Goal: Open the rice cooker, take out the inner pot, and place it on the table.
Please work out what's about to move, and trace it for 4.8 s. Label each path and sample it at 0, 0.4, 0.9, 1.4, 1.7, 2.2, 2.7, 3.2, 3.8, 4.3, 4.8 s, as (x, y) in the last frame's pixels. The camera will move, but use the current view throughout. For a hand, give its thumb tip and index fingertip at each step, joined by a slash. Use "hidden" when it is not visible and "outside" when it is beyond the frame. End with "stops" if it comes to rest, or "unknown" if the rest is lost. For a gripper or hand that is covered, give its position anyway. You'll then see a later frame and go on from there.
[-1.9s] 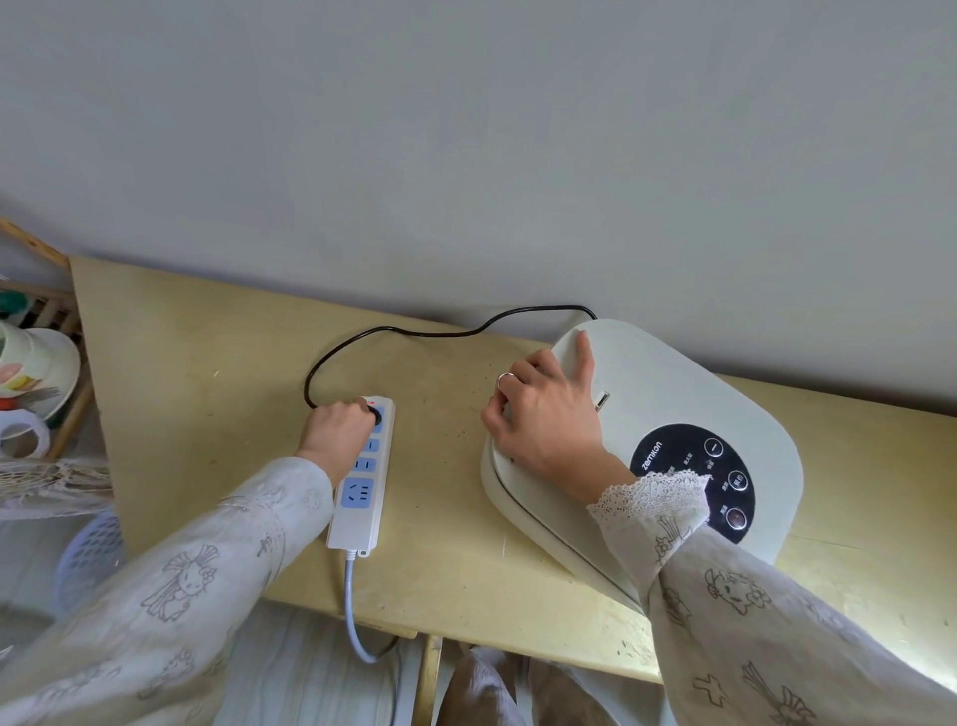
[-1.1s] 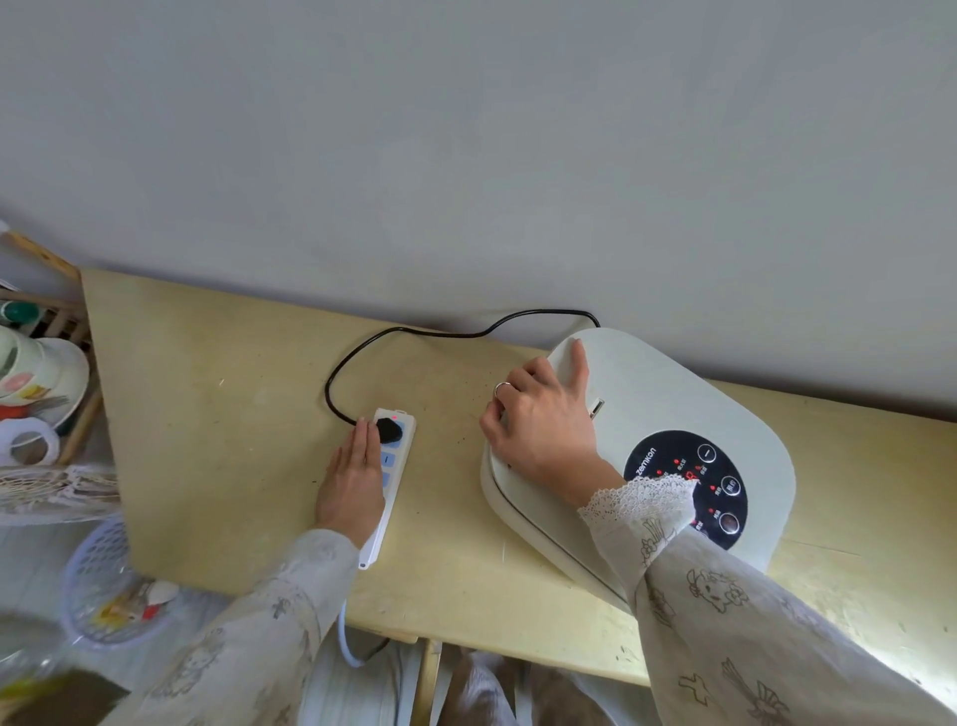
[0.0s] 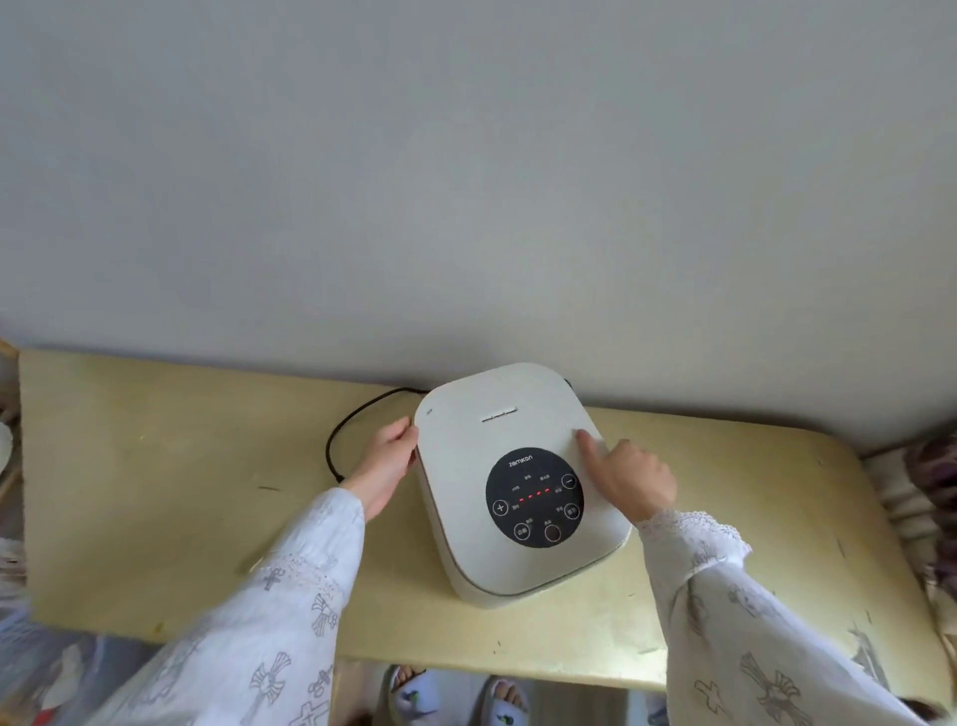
white rice cooker: (519, 479) (517, 491) (524, 506) (524, 506) (524, 506) (524, 506) (524, 506) (524, 506) (517, 484) (500, 484) (503, 476)
black power cord: (374, 400) (374, 400) (426, 406) (494, 424) (497, 404) (507, 395) (435, 391) (439, 384) (376, 411) stops
left hand: (418, 433)/(440, 427) (423, 415)/(440, 406) (404, 400)/(419, 395) (477, 409)/(479, 415) (485, 390)/(484, 398) (413, 371)/(412, 379) (346, 396)/(348, 399) (359, 412)/(362, 394) (447, 481)/(452, 471) (424, 489)/(425, 443) (471, 592)/(426, 503)
right hand: (582, 429)/(616, 459) (593, 433)/(613, 470) (598, 396)/(596, 405) (543, 391)/(543, 394) (537, 375)/(553, 389) (534, 374)/(544, 390) (544, 385)/(544, 395) (556, 385)/(555, 401) (600, 486)/(595, 476) (549, 568)/(577, 501) (520, 616)/(575, 545)

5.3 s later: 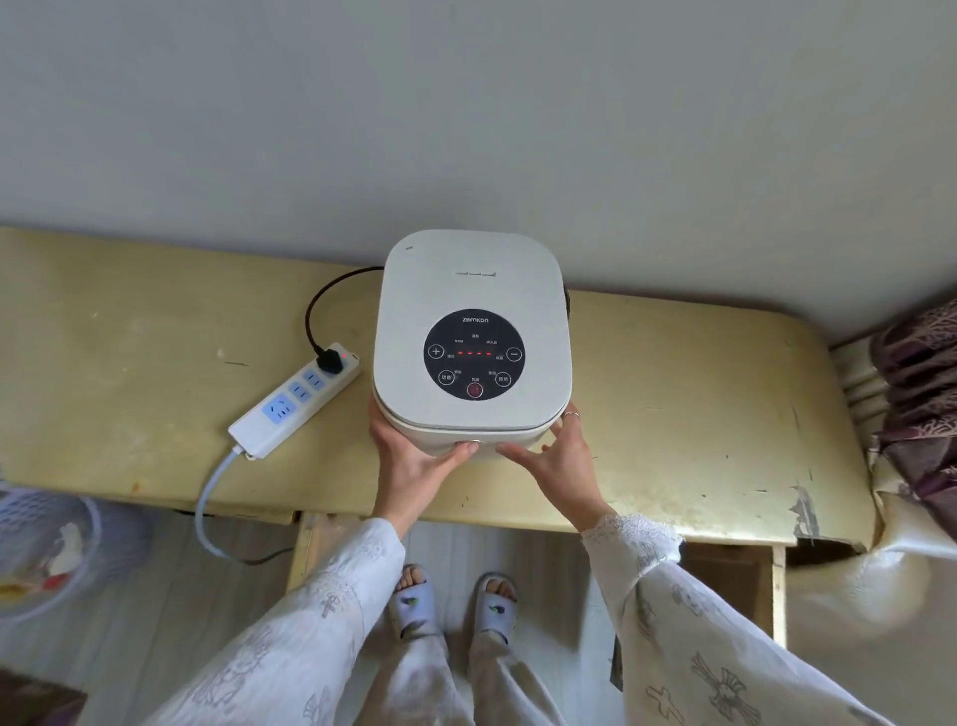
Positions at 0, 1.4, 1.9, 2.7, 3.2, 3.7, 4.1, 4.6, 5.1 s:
white rice cooker: (473, 341) (475, 352) (477, 374) (477, 349) (476, 344) (473, 347) (477, 343) (471, 352) (468, 356)
copper inner pot with white rice paddle: hidden (474, 331) (476, 311) (688, 333) (649, 376) (647, 378) (693, 394) stops
left hand: (478, 450)/(384, 385) (387, 384)/(377, 334) (384, 381)/(375, 334) (383, 376)/(381, 328) (378, 376)/(379, 325) (370, 322)/(350, 282) (410, 105)/(385, 45) (394, 67)/(405, 58) (421, 396)/(391, 316)
right hand: (498, 447)/(547, 397) (541, 366)/(536, 374) (558, 326)/(561, 338) (758, 343)/(747, 354) (671, 433)/(664, 419) (711, 398)/(708, 415) (621, 143)/(625, 111) (614, 59)/(589, 112) (506, 406)/(517, 348)

